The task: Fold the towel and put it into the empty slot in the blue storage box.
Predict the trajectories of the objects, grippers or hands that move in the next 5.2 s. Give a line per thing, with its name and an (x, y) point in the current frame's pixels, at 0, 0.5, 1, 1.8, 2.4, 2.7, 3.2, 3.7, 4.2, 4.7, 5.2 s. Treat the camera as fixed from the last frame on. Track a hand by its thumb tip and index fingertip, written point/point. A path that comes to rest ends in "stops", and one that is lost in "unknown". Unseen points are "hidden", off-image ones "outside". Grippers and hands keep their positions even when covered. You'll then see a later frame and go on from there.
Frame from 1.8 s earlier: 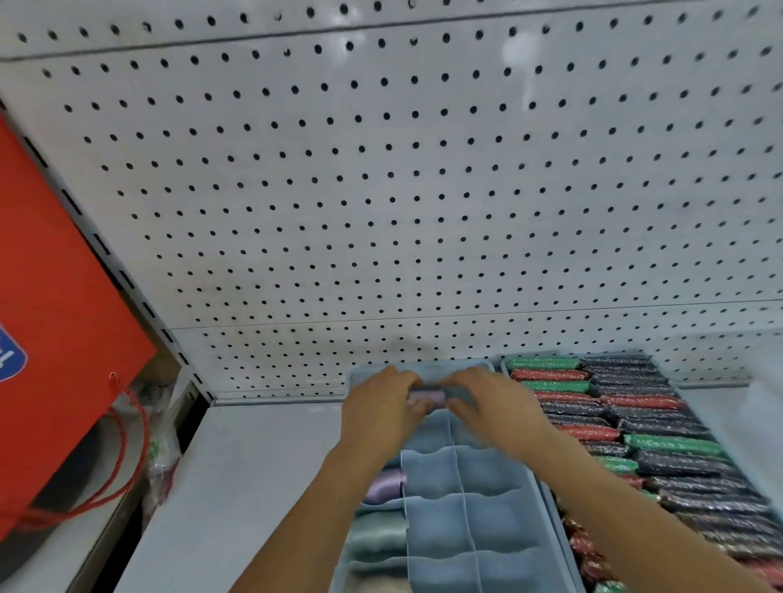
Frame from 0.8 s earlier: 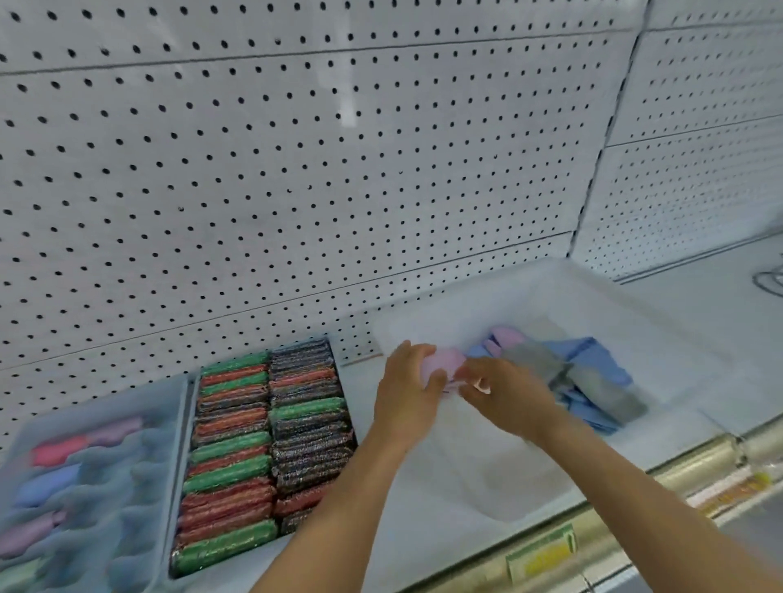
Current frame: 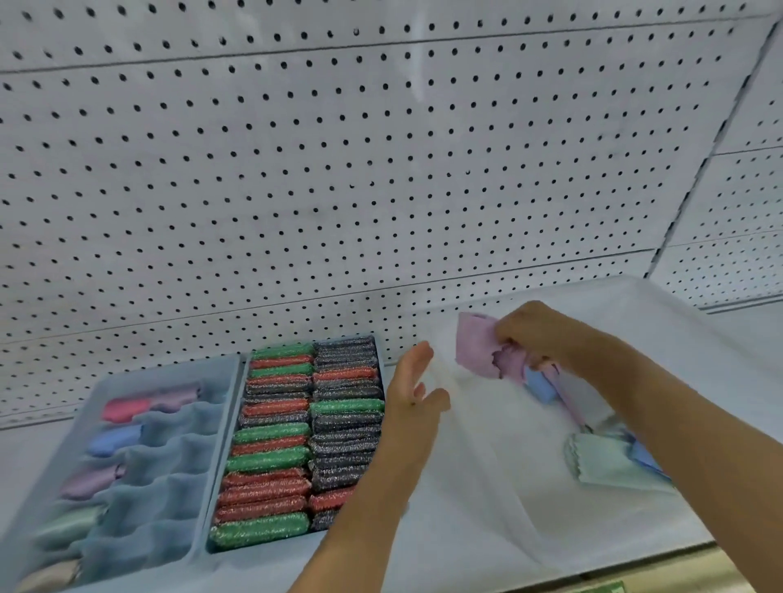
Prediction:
pink towel: (486, 346) (269, 383) (127, 392) (106, 364) (126, 337) (116, 333) (98, 413) (70, 340) (89, 359) (102, 365) (125, 380)
left hand: (442, 399)/(435, 346) (278, 306)/(285, 322) (89, 322)/(104, 291) (43, 312)/(147, 330) (64, 350)/(53, 349) (74, 403)/(140, 350) (52, 404)/(40, 390) (73, 352)/(99, 351) (68, 358)/(77, 347) (74, 360)/(104, 343) (111, 398)/(117, 379)
right hand: (502, 341)/(514, 343) (287, 355)/(282, 363) (127, 322)/(128, 316) (92, 301)/(118, 305) (148, 347)/(134, 330) (142, 353)/(135, 356) (126, 369)/(101, 374) (90, 405)/(90, 353) (131, 350)/(96, 334) (157, 346)/(118, 372) (145, 385)/(146, 358)

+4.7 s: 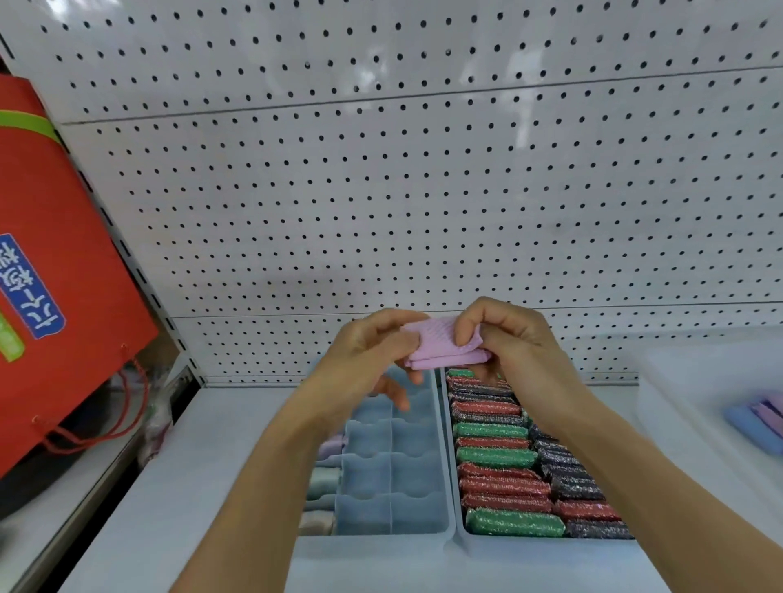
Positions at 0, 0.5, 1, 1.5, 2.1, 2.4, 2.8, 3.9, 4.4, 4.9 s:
pink towel: (444, 342) (372, 359) (369, 401) (369, 405) (367, 410) stops
blue towel: (752, 429) hidden hidden hidden hidden hidden hidden (747, 420) (749, 401) (668, 370)
left hand: (414, 335)/(434, 324) (358, 374)/(365, 358) (359, 411)/(360, 396) (361, 394)/(367, 386) (365, 400)/(355, 402) (357, 402)/(363, 400) (370, 392)/(372, 389) (747, 435)/(717, 407) (756, 395)/(723, 361) (692, 358)/(699, 354)
right hand: (476, 333)/(468, 350) (386, 367)/(388, 343) (385, 400)/(386, 392) (379, 405)/(377, 396) (384, 405)/(385, 399) (387, 408)/(382, 406) (390, 402)/(381, 389) (775, 436)/(771, 431) outside (716, 323)/(697, 329)

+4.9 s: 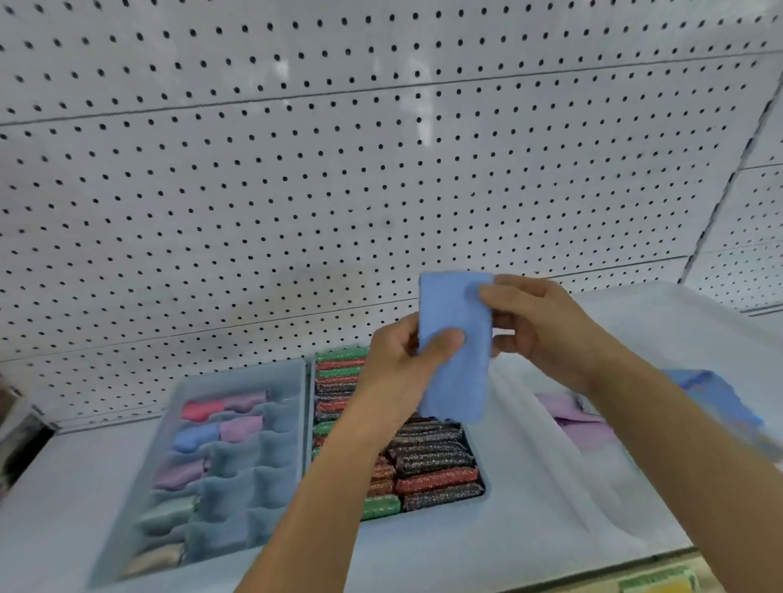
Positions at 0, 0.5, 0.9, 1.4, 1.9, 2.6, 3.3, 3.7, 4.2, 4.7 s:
blue towel: (455, 346) (310, 396) (299, 389) (298, 403) (264, 383) (178, 402) (221, 457) (231, 460) (226, 464) (235, 460)
left hand: (462, 333)/(464, 329) (285, 342)/(328, 358) (284, 362)/(288, 350) (288, 372)/(310, 396) (249, 372)/(255, 366) (173, 418)/(186, 380) (207, 461)/(208, 439) (171, 467)/(188, 420) (146, 476)/(173, 422) (225, 445)/(229, 414)
right hand: (473, 300)/(465, 307) (345, 396)/(314, 382) (296, 365)/(286, 355) (345, 382)/(310, 404) (281, 373)/(265, 363) (202, 414)/(201, 409) (210, 468)/(219, 443) (229, 455)/(233, 447) (233, 456)/(239, 454) (278, 442)/(283, 415)

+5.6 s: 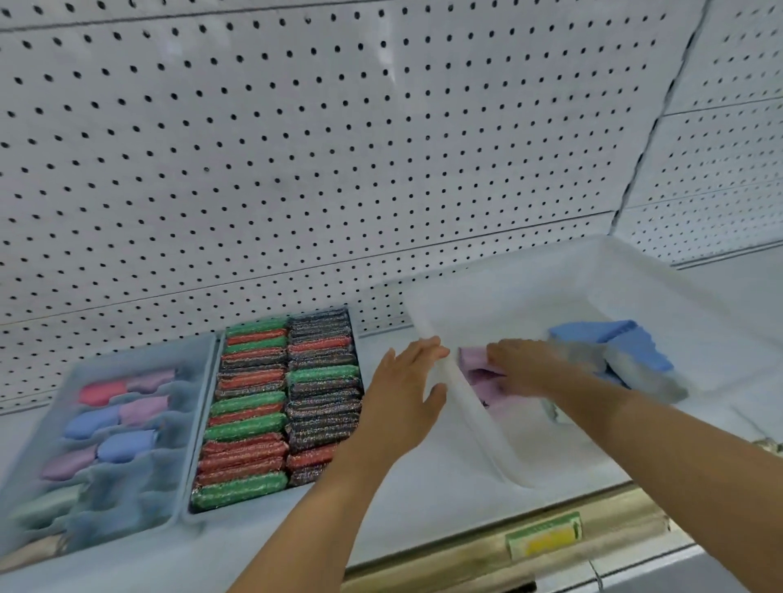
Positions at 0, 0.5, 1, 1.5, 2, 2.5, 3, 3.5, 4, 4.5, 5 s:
pink towel: (483, 374) (495, 374) (403, 267) (79, 294) (78, 366) (88, 342) (55, 350) (61, 373) (26, 364) outside (82, 477)
left hand: (442, 381)/(446, 347) (442, 380)/(448, 347) (401, 234)/(393, 215) (168, 282)/(191, 331) (117, 311)/(146, 311) (126, 318)/(165, 312) (83, 298)/(96, 313) (25, 304)/(121, 315) (41, 348)/(43, 334) outside (82, 490)/(87, 456)
right hand: (495, 376)/(497, 364) (487, 337)/(493, 346) (403, 185)/(417, 226) (96, 144)/(86, 133) (131, 406)/(116, 391) (81, 341)/(69, 336) (96, 300)/(95, 306) (156, 326)/(80, 353) (79, 341)/(59, 329) outside (82, 481)/(95, 454)

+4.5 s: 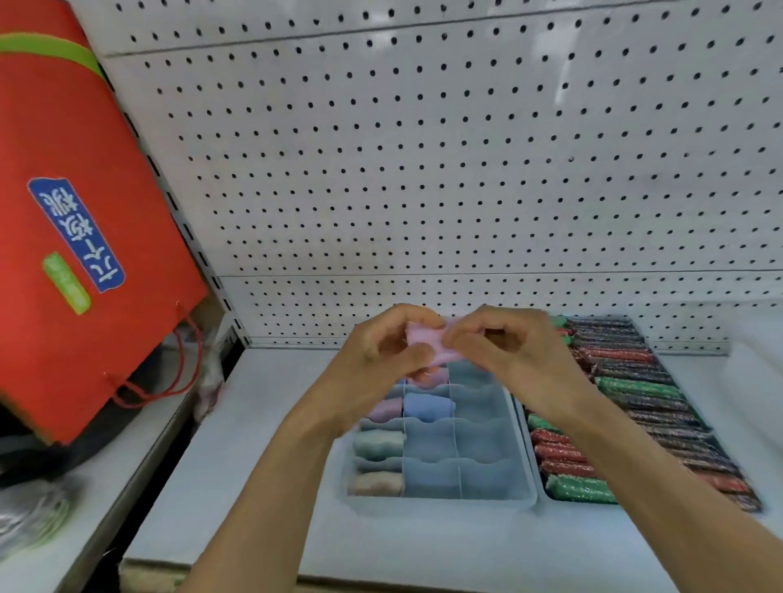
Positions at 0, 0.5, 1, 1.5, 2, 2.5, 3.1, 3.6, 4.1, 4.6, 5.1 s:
pink towel: (432, 342) (427, 429) (425, 444) stops
gray towel: outside outside outside outside outside outside outside outside outside (775, 399) outside
left hand: (428, 352)/(440, 330) (420, 439)/(426, 410) (349, 432)/(371, 381) (363, 417)/(356, 375) (609, 410)/(582, 377) outside outside outside outside (711, 229)/(706, 259) (731, 253)/(771, 258)
right hand: (458, 335)/(448, 347) (420, 431)/(421, 409) (438, 432)/(433, 432) (427, 447)/(429, 439) (665, 422)/(646, 395) outside outside outside outside (769, 236)/(780, 248) (755, 261)/(756, 263)

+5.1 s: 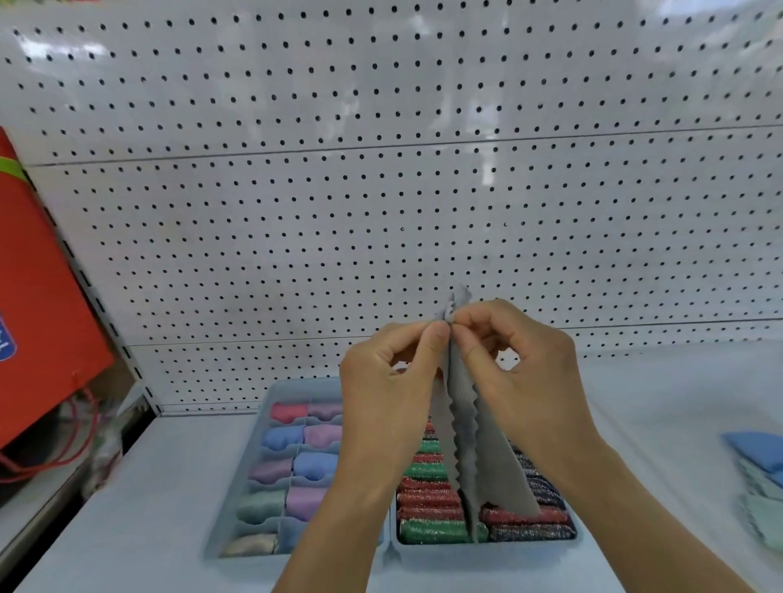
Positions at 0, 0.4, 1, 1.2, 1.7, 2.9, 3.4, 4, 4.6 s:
gray towel: (471, 416) (465, 424) (470, 378) (470, 386) (504, 365) (489, 357) (500, 372) (504, 356) (470, 400)
left hand: (442, 322)/(460, 325) (441, 313)/(463, 324) (403, 266)/(417, 297) (411, 277)/(426, 291) (472, 261)/(491, 267) (450, 321)/(481, 321) (463, 318)/(506, 310) (433, 324)/(492, 340) (458, 351)/(459, 355)
right hand: (454, 327)/(446, 329) (456, 327)/(456, 314) (520, 294)/(503, 289) (505, 283)/(515, 296) (492, 260)/(482, 274) (532, 344)/(517, 337) (504, 378)/(487, 345) (489, 336)/(484, 326) (463, 361)/(449, 356)

